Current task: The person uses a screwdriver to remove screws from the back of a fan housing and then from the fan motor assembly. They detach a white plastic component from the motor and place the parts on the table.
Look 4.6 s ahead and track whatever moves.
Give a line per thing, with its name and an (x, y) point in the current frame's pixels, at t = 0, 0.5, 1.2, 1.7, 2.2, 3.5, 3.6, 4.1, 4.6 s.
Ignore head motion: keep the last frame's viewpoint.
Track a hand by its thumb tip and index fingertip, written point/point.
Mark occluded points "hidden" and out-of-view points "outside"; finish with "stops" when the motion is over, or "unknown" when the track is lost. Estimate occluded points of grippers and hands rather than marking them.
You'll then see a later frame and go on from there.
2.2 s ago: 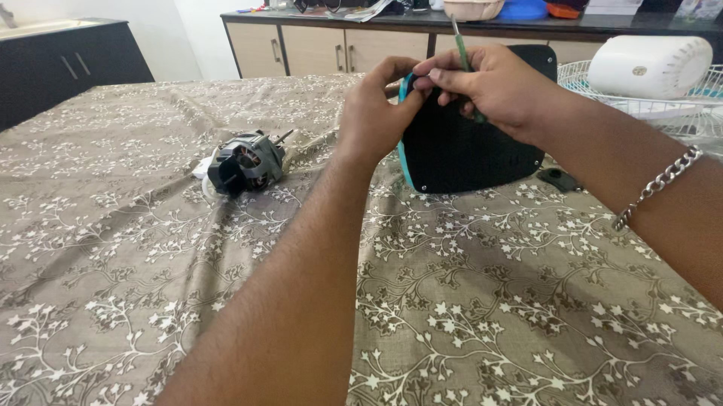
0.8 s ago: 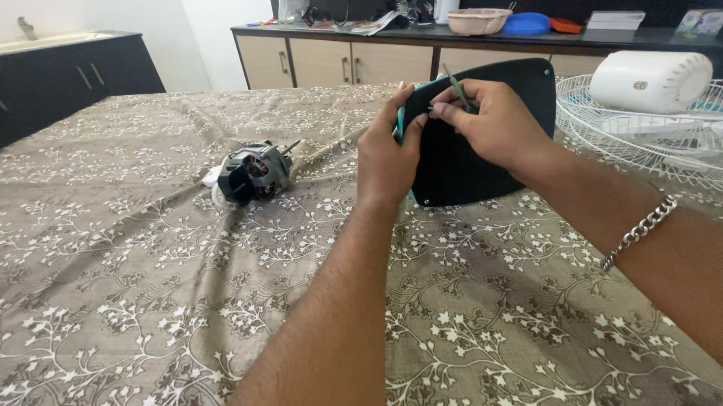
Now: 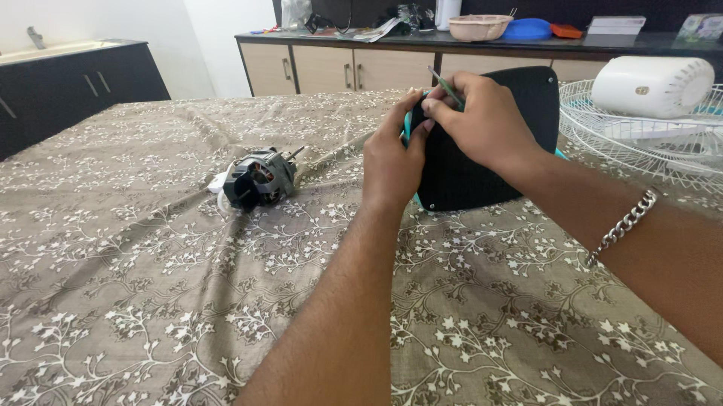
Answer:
green screwdriver: (448, 90) (456, 89) (476, 99) (494, 100) (480, 105) (461, 100) (456, 105) (440, 113) (442, 101)
left hand: (428, 124)/(418, 91) (427, 124)/(418, 91) (444, 116)/(422, 89) (436, 117)/(427, 91) (434, 116)/(425, 99) (426, 113)/(420, 100) (424, 116)/(417, 102) (425, 115)/(415, 98) (428, 109)/(418, 103)
right hand: (429, 104)/(439, 101) (435, 106)/(448, 107) (482, 97)/(476, 101) (476, 104)/(488, 96) (462, 112)/(476, 101) (461, 110)/(463, 54) (454, 120)/(449, 65) (458, 125)/(442, 105) (445, 100)/(436, 53)

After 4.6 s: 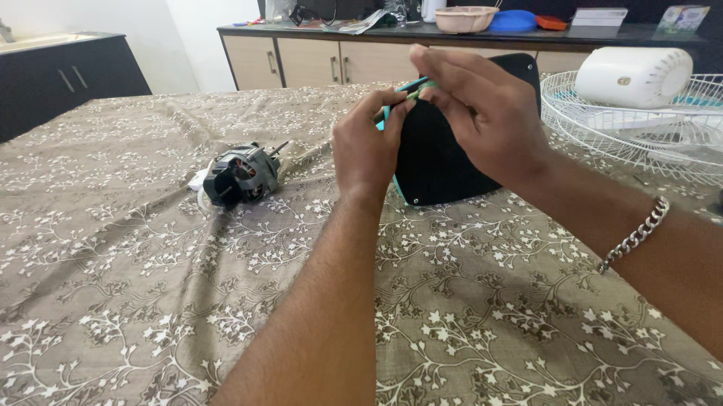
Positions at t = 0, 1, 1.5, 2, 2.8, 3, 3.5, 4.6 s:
green screwdriver: (423, 91) (431, 101) (422, 107) (412, 101) (424, 104) (434, 100) (430, 102) (439, 105)
left hand: (410, 100)/(401, 95) (403, 105)/(396, 93) (408, 104)/(399, 97) (407, 102)/(398, 96) (405, 105)/(396, 94) (404, 105)/(394, 94) (403, 106)/(398, 93) (405, 113)/(374, 83)
right hand: (425, 91)/(415, 41) (429, 113)/(424, 79) (418, 117)/(408, 87) (417, 107)/(405, 80) (432, 117)/(419, 96) (419, 113)/(430, 89) (433, 115)/(418, 88) (426, 114)/(453, 96)

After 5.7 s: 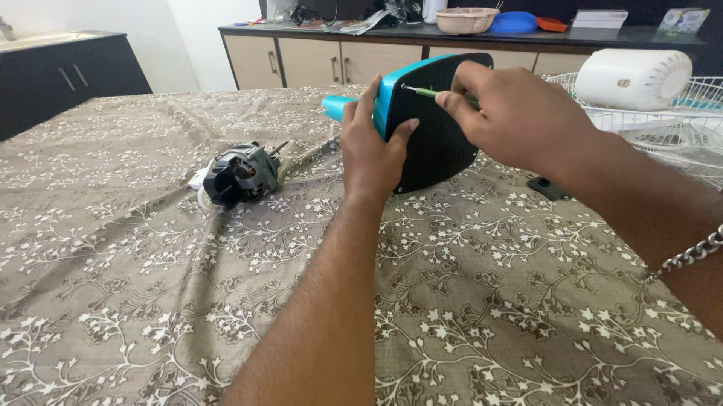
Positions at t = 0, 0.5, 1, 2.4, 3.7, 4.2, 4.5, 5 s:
black and teal fan base: (432, 122) (436, 120) (440, 119) (406, 140) (350, 150) (266, 164) stops
green screwdriver: (438, 95) (452, 99) (445, 90) (502, 156) (449, 161) (401, 193) (487, 165) (538, 202)
fan motor assembly: (241, 174) (241, 174) (241, 174) (241, 174) (158, 128) (249, 11) (456, 26) (464, 167)
small silver screw: (403, 86) (411, 80) (420, 79) (169, 111) stops
left hand: (414, 124)/(375, 77) (420, 120)/(385, 66) (426, 120)/(392, 66) (330, 115)/(319, 106) (203, 155)/(114, 122) (283, 39)/(242, 23) (460, 91)/outside (459, 215)/(455, 142)
right hand: (446, 101)/(466, 99) (458, 84)/(454, 116) (452, 93)/(464, 117) (461, 190)/(491, 171) (423, 185)/(430, 165) (397, 185)/(393, 202) (487, 173)/(493, 166) (517, 179)/(536, 155)

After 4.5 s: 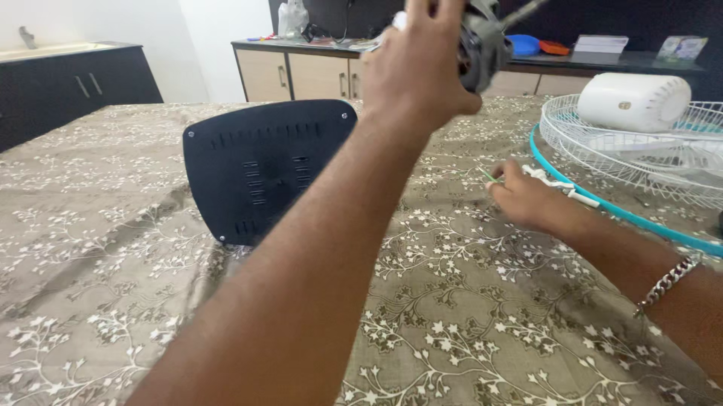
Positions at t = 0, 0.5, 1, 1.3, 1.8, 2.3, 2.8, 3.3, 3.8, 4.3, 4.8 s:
black and teal fan base: (269, 171) (269, 171) (269, 171) (275, 172) (238, 165) stops
green screwdriver: (494, 179) (545, 218) stops
fan motor assembly: (469, 47) (472, 181) (456, 186) (450, 185) (445, 181) (455, 181) (465, 187) stops
left hand: (470, 108)/(456, 21) (465, 228)/(463, 157) (446, 151)/(445, 98) (372, 156)/(347, 104) (362, 137)/(358, 122) (439, 155)/(411, 161) (436, 184)/(402, 158) (451, 209)/(413, 178) (455, 204)/(413, 182) (463, 211)/(453, 164) (467, 226)/(478, 166)
right hand: (494, 188)/(499, 181) (523, 194)/(542, 171) (493, 196)/(486, 181) (497, 192)/(491, 187) (489, 192)/(476, 177) (476, 210)/(487, 216) (495, 167)/(493, 165) (479, 190)/(495, 155) (489, 194)/(497, 182) (506, 183)/(503, 185) (541, 204)/(535, 194)

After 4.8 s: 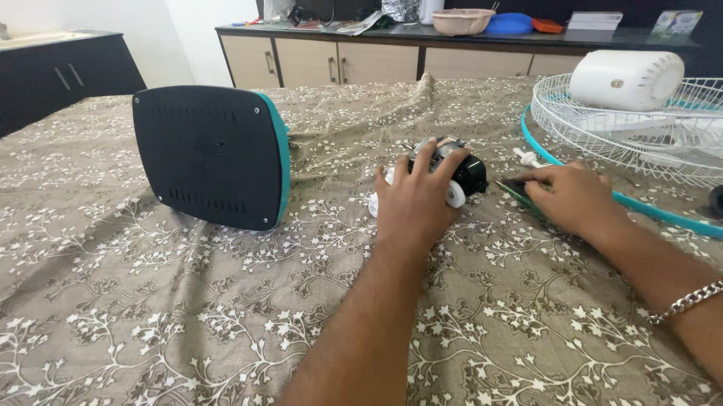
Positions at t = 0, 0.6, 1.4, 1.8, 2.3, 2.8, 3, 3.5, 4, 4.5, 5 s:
fan motor assembly: (454, 171) (456, 169) (444, 165) (442, 163) (440, 162) (441, 163) (442, 163) (440, 164) (446, 163) (454, 169) (453, 166)
left hand: (454, 213)/(463, 151) (448, 195)/(463, 149) (461, 204)/(444, 139) (453, 199)/(443, 138) (444, 198)/(442, 139) (445, 195)/(444, 138) (435, 193)/(435, 135) (424, 189)/(425, 137) (443, 191)/(429, 135) (451, 192)/(439, 140) (452, 194)/(438, 138)
right hand: (528, 188)/(523, 178) (562, 180)/(571, 172) (539, 195)/(529, 183) (567, 167)/(566, 160) (610, 194)/(613, 191) (590, 204)/(587, 195) (588, 206)/(584, 196) (587, 200)/(591, 200) (521, 144)/(508, 129) (459, 159)/(460, 148) (460, 146)/(468, 139)

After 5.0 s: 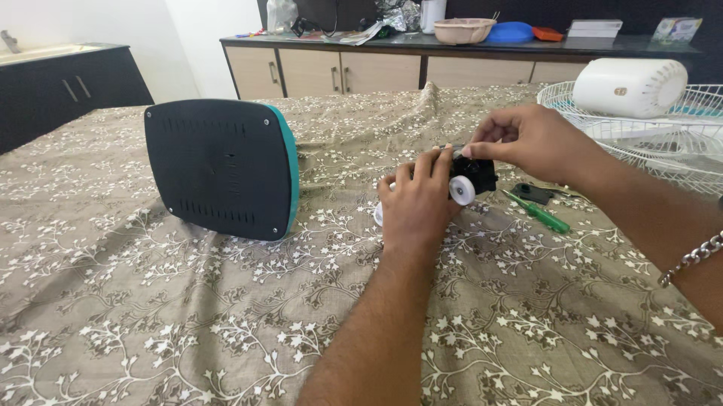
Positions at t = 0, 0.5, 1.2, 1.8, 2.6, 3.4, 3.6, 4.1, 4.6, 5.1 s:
green screwdriver: (540, 213) (540, 213) (540, 213) (540, 213) (542, 143) (524, 150) (530, 158) (509, 176) (515, 169) (514, 161)
right hand: (469, 156)/(476, 149) (473, 156)/(463, 149) (461, 166)/(457, 159) (485, 137)/(492, 140) (548, 130)/(538, 133) (519, 159)/(518, 148) (521, 165)/(524, 156) (496, 185)/(510, 165) (493, 177)/(516, 161) (492, 166)/(516, 158)

